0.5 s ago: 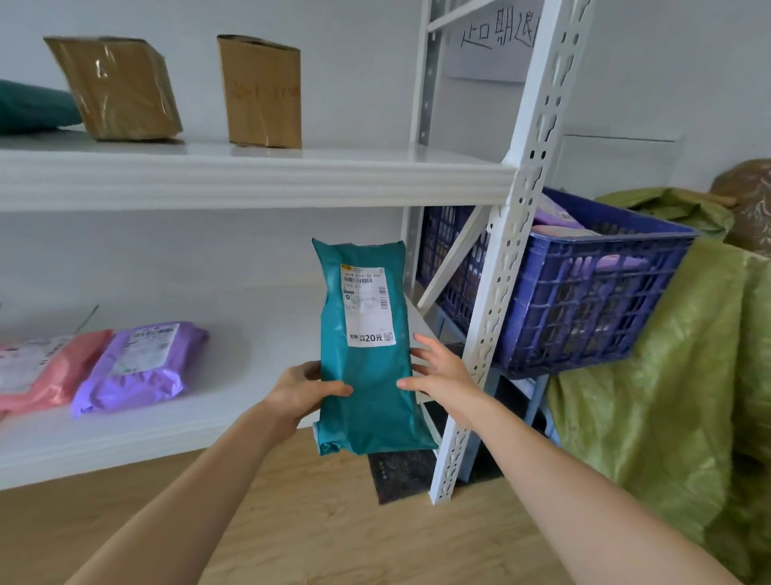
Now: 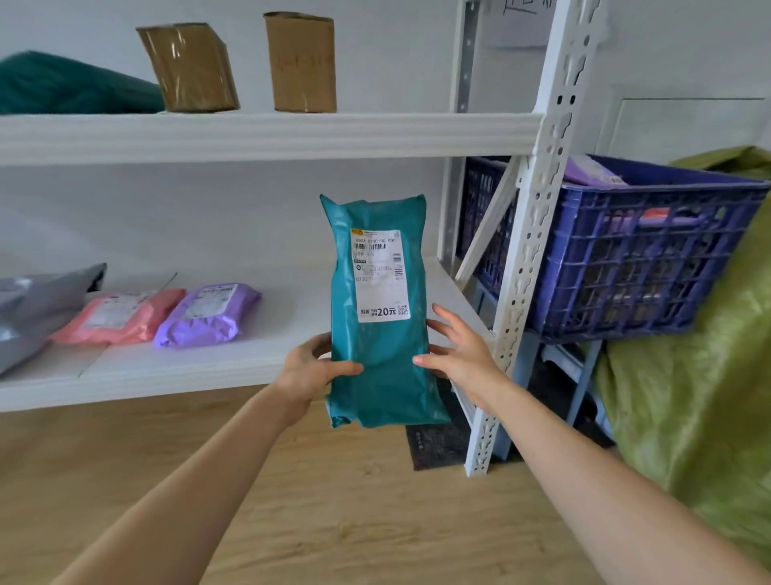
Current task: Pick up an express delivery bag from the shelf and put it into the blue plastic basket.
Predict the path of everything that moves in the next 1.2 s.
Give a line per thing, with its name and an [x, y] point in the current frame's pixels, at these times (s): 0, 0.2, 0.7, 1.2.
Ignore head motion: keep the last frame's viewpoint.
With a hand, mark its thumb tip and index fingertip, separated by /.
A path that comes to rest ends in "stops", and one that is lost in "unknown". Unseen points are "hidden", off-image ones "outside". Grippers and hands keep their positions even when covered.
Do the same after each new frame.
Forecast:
teal delivery bag with white label: [379, 314] [364, 320] [295, 328] [306, 299]
left hand: [367, 369]/[347, 335] [345, 383]/[331, 345] [273, 372]/[259, 351] [287, 312]/[283, 315]
right hand: [412, 359]/[429, 304] [402, 373]/[418, 312] [327, 362]/[341, 313] [333, 313]/[351, 288]

